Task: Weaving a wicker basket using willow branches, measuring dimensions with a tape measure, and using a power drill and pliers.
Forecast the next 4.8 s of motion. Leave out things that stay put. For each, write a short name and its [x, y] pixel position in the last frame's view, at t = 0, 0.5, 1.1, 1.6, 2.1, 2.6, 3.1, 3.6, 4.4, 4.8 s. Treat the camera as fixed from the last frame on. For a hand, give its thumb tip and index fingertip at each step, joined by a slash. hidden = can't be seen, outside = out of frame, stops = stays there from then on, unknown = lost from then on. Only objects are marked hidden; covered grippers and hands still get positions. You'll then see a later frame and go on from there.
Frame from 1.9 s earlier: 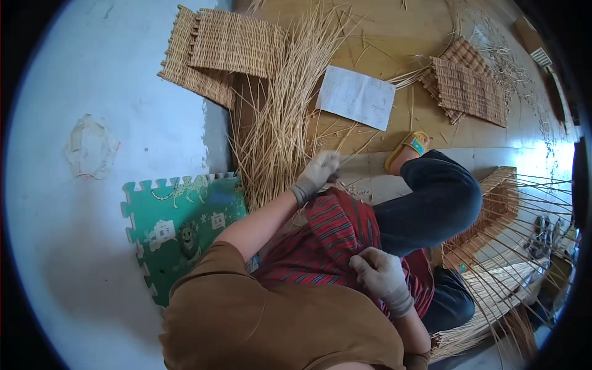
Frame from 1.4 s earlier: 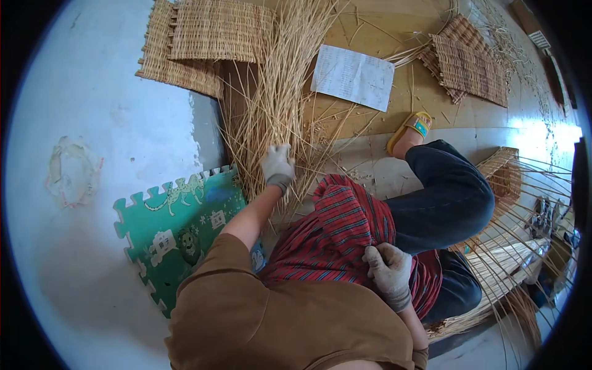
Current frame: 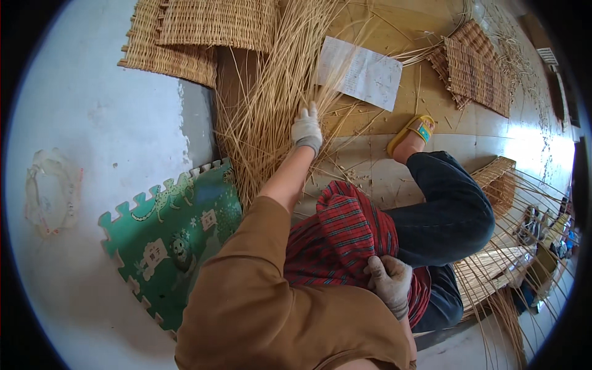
left hand: [310, 127]/[310, 100] [292, 121]/[272, 99] [237, 152]/[234, 155] [301, 150]/[297, 129] [305, 139]/[295, 128] [275, 134]/[274, 124] [277, 140]/[271, 138] [269, 130]/[268, 131] [266, 142]/[269, 142] [273, 129]/[273, 128]

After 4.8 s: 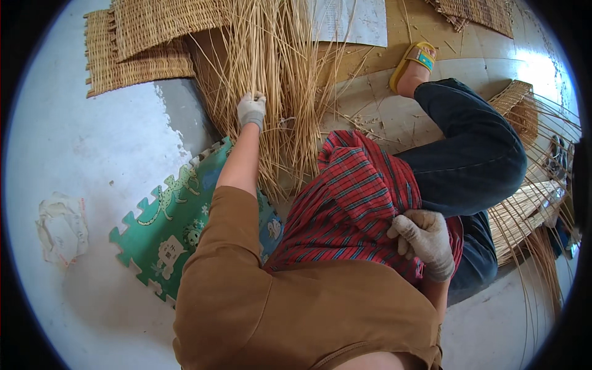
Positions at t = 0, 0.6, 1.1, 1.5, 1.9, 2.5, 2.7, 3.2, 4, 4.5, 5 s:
small bunch of willow rods: hidden hidden hidden [252, 63] [250, 88] [256, 93] [262, 83] [250, 79] [234, 92] [198, 66] [243, 14]
left hand: [264, 98]/[264, 96] [273, 102]/[268, 105] [261, 98]/[255, 88] [251, 98]/[253, 92] [256, 116]/[260, 122] [266, 128]/[261, 128] [266, 123]/[257, 120] [257, 107]/[249, 102] [239, 129]/[245, 134] [228, 122]/[230, 116] [261, 12]/outside
right hand: [396, 216]/[392, 234] [394, 217]/[391, 234] [396, 218]/[391, 234] [397, 219]/[392, 234] [398, 218]/[393, 235] [398, 219]/[393, 235] [401, 218]/[396, 235] [406, 220]/[398, 235] [408, 221]/[397, 234] [413, 220]/[400, 231] [415, 217]/[401, 228]

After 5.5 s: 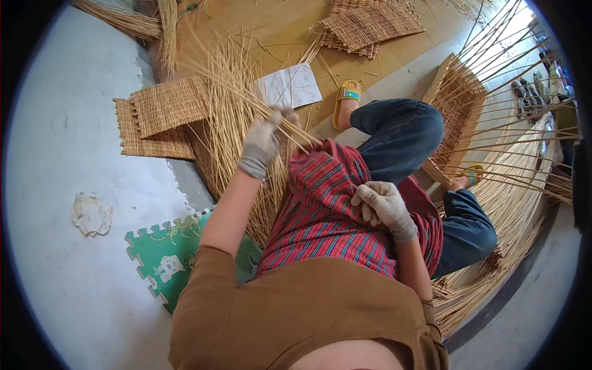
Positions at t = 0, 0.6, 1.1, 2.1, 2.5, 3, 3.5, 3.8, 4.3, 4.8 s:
small bunch of willow rods: [257, 104] [230, 27] [343, 0] [468, 156] [476, 148] [478, 149] [469, 153] [469, 144] [517, 168] [434, 223]
red-handled pruning shears: hidden hidden hidden [470, 229] [465, 220] [461, 234] [472, 239] [465, 223] [514, 261] hidden
left hand: [279, 114]/[282, 110] [267, 45]/[268, 39] [373, 56]/[382, 43] [462, 173]/[465, 167] [469, 168]/[472, 161] [477, 169]/[477, 166] [471, 177]/[471, 175] [472, 163]/[476, 157] [461, 200]/[477, 201] [416, 133]/[422, 143]
right hand: [362, 186]/[357, 204] [353, 188]/[351, 204] [377, 185]/[378, 182] [432, 234]/[442, 234] [459, 217]/[465, 215] [440, 233]/[447, 226] [451, 227]/[454, 222] [453, 217]/[462, 224] [484, 208]/[492, 179] [445, 203]/[422, 182]

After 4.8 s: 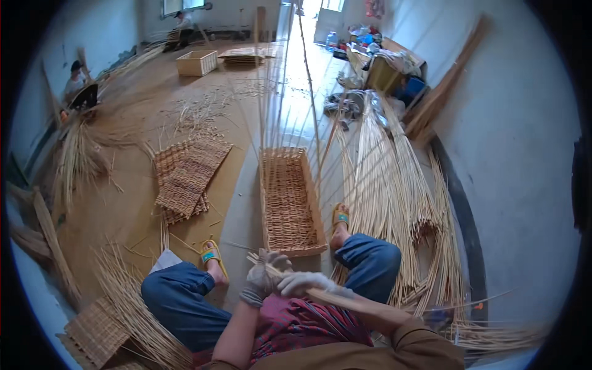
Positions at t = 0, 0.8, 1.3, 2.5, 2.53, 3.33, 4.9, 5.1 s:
small bunch of willow rods: [333, 299] [333, 300] [364, 318] [360, 316] [360, 316] [356, 318] [356, 293] [349, 286]
unfinished rectangular wicker basket: [290, 202] [283, 215] [286, 228] [286, 228] [286, 228] [286, 228] [280, 212] [260, 205]
left hand: [266, 252]/[277, 253] [270, 283]/[279, 285] [305, 292]/[310, 297] [302, 294]/[307, 296] [302, 294]/[307, 296] [300, 293]/[303, 295] [281, 268]/[291, 274] [268, 272]/[281, 274]
right hand: [314, 294]/[288, 294] [294, 284]/[288, 271] [308, 296]/[312, 302] [303, 294]/[302, 301] [302, 294]/[302, 301] [301, 297]/[302, 304] [284, 261]/[281, 266] [280, 258]/[283, 262]

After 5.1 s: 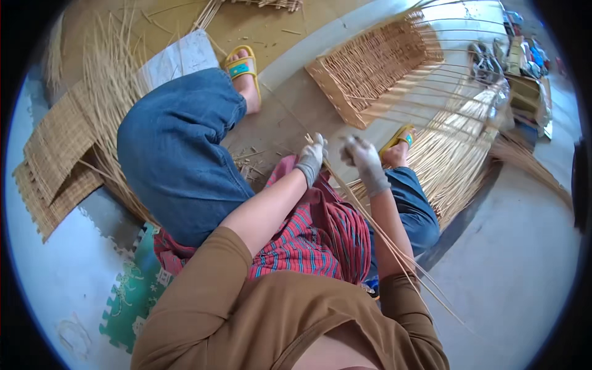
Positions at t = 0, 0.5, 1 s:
small bunch of willow rods: [370, 220] [386, 223] [377, 222]
unfinished rectangular wicker basket: [377, 67] [391, 72] [364, 76]
left hand: [315, 130]/[324, 142] [344, 140]/[347, 151] [338, 145]/[343, 153]
right hand: [346, 136]/[341, 139] [399, 114]/[395, 116] [343, 157]/[344, 166]

